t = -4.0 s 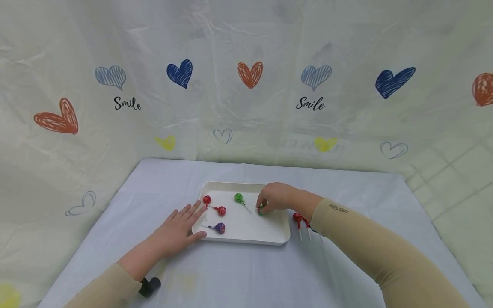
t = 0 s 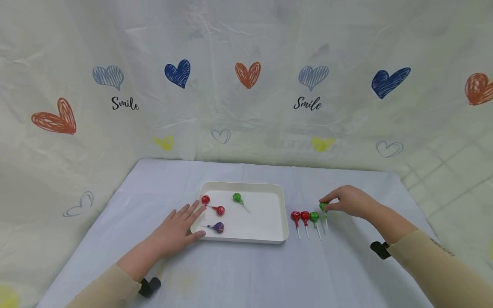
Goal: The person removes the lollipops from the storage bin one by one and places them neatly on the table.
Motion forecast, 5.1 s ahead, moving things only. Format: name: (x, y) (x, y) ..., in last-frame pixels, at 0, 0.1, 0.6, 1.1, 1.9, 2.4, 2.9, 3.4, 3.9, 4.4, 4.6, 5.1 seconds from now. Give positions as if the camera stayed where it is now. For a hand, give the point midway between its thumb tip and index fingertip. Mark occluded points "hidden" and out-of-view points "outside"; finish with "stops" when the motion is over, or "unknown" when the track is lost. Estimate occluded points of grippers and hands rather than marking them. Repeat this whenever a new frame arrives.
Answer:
right hand: (329, 209) (330, 211) (328, 217) (328, 215) (318, 203) (296, 197) (270, 195) (251, 195) (243, 198) (242, 200) (243, 200) (248, 202)

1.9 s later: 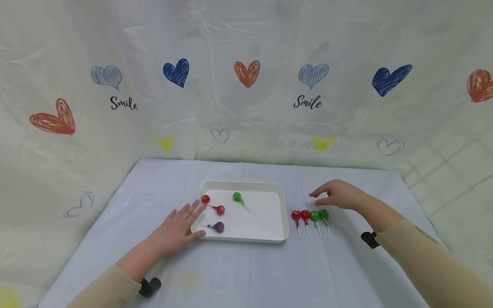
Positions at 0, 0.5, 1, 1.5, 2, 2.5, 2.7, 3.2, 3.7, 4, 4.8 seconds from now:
green lollipop: (237, 198) (237, 198) (237, 198) (237, 198) (237, 198) (237, 197) (238, 198) (242, 200) (247, 196) (256, 192) (313, 202)
right hand: (319, 202) (296, 196) (270, 194) (252, 194) (243, 197) (242, 199) (244, 200) (248, 201) (252, 196) (262, 194) (319, 203)

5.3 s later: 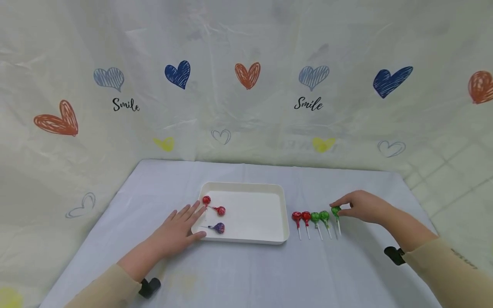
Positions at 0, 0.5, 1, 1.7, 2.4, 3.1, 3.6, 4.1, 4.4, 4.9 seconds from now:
red lollipop: (220, 210) (220, 210) (220, 210) (220, 210) (220, 210) (220, 210) (220, 210) (219, 210) (224, 207) (236, 206)
right hand: (341, 213) (339, 218) (338, 215) (326, 206) (281, 196) (240, 203) (225, 210) (223, 213) (227, 212) (241, 209)

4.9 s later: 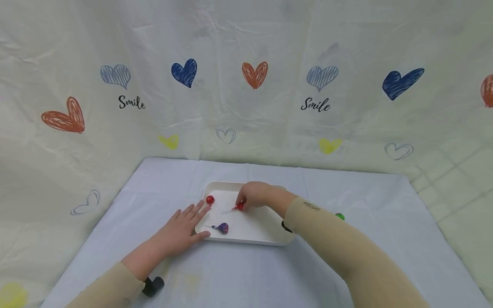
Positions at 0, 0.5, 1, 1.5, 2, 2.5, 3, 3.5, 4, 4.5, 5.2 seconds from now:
red lollipop: (240, 206) (244, 209) (244, 208) (242, 210) (242, 210) (248, 202) (261, 193) (292, 193) (337, 209) (352, 219) (348, 220)
right hand: (246, 210) (250, 211) (250, 208) (247, 211) (248, 211) (253, 203) (267, 194) (299, 194) (342, 211) (358, 220) (354, 220)

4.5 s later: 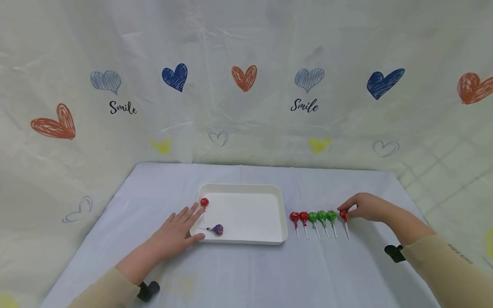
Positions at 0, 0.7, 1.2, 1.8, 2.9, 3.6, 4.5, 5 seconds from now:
right hand: (350, 215) (345, 215) (345, 210) (329, 203) (265, 201) (233, 222) (221, 234) (228, 228)

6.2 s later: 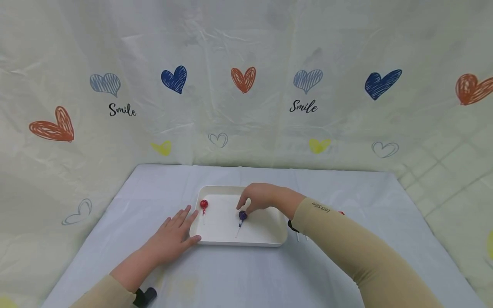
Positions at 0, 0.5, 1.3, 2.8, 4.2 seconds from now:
purple lollipop: (243, 216) (242, 216) (243, 212) (325, 205) (347, 216)
right hand: (249, 214) (248, 217) (248, 213) (330, 206) (353, 215)

